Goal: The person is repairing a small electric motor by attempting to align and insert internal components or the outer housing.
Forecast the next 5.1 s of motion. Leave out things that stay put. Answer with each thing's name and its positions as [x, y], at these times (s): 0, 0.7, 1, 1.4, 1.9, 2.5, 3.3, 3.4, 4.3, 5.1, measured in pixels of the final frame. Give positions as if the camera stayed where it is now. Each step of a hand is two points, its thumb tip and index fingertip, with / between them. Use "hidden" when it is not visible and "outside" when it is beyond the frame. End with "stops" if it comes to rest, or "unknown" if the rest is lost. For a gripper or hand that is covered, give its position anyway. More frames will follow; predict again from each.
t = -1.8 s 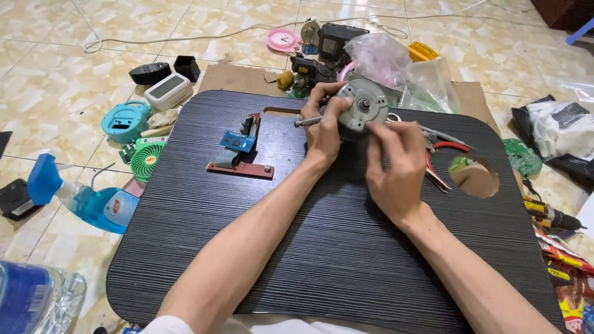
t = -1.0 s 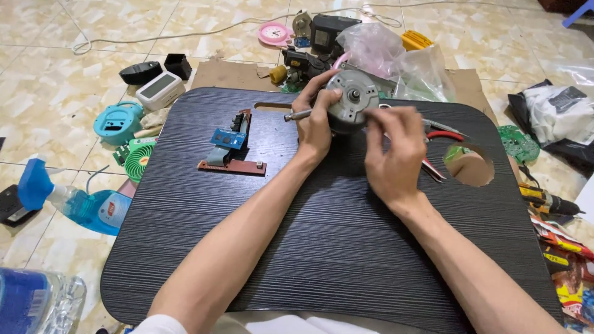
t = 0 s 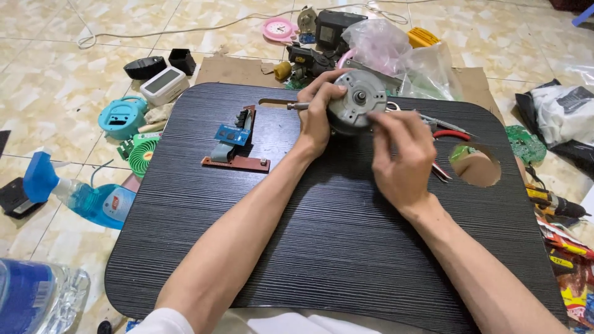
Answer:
right hand: [377, 121]/[367, 114] [371, 130]/[361, 125] [380, 121]/[371, 114] [374, 128]/[364, 119] [375, 127]/[365, 121] [380, 121]/[368, 113] [373, 125]/[362, 115] [376, 122]/[366, 113] [377, 117]/[366, 110] [375, 121]/[363, 116]

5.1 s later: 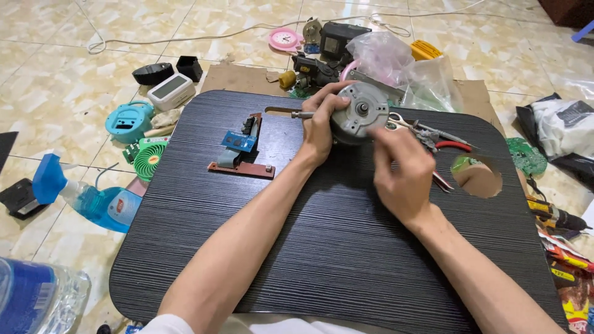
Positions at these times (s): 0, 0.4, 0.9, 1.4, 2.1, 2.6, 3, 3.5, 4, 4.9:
left hand: [351, 101]/[363, 81] [352, 102]/[364, 82] [353, 96]/[344, 70] [358, 85]/[358, 82] [373, 95]/[350, 91] [366, 96]/[361, 82] [366, 95]/[363, 82] [362, 98]/[355, 83] [356, 94]/[352, 84] [354, 98]/[350, 89]
right hand: [381, 129]/[369, 124] [381, 125]/[371, 116] [396, 116]/[388, 108] [390, 128]/[380, 124] [388, 127]/[383, 117] [388, 130]/[383, 121] [384, 132]/[381, 127] [374, 136]/[371, 130] [377, 136]/[373, 130] [372, 145]/[365, 137]

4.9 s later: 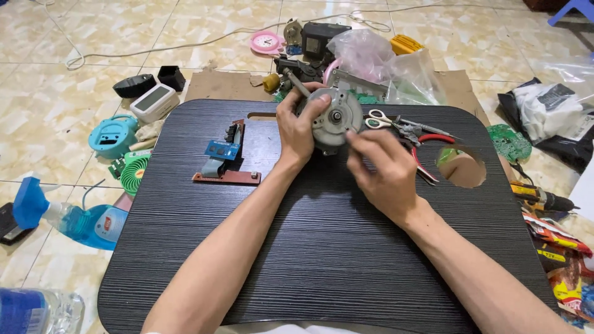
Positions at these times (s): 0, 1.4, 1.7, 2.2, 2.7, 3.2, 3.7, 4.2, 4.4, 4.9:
right hand: [353, 143]/[345, 137] [363, 133]/[355, 129] [359, 136]/[353, 131] [354, 144]/[347, 139] [352, 143]/[343, 138] [352, 142]/[344, 135] [357, 137]/[349, 131] [359, 132]/[351, 127] stops

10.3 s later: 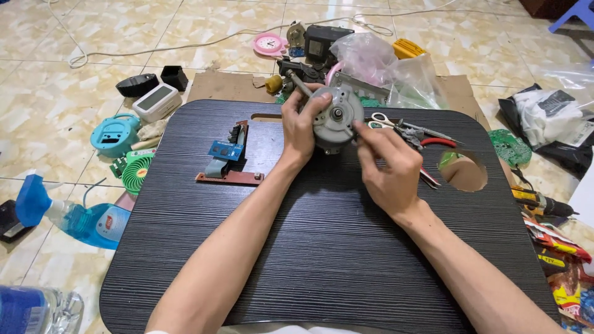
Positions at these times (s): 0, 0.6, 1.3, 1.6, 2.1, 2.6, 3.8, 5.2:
right hand: [361, 137]/[350, 126] [354, 142]/[343, 132] [353, 142]/[341, 134] [361, 136]/[350, 123] [361, 136]/[350, 123] [354, 140]/[341, 131] [356, 135]/[349, 129] [359, 135]/[352, 125]

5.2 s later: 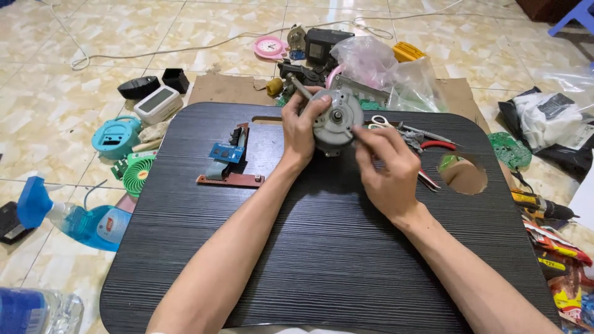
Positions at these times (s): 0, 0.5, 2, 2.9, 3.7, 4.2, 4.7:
right hand: [358, 138]/[352, 129] [352, 143]/[344, 135] [377, 125]/[368, 115] [350, 120]/[360, 106] [371, 127]/[372, 115] [366, 132]/[358, 129] [352, 117]/[359, 109]

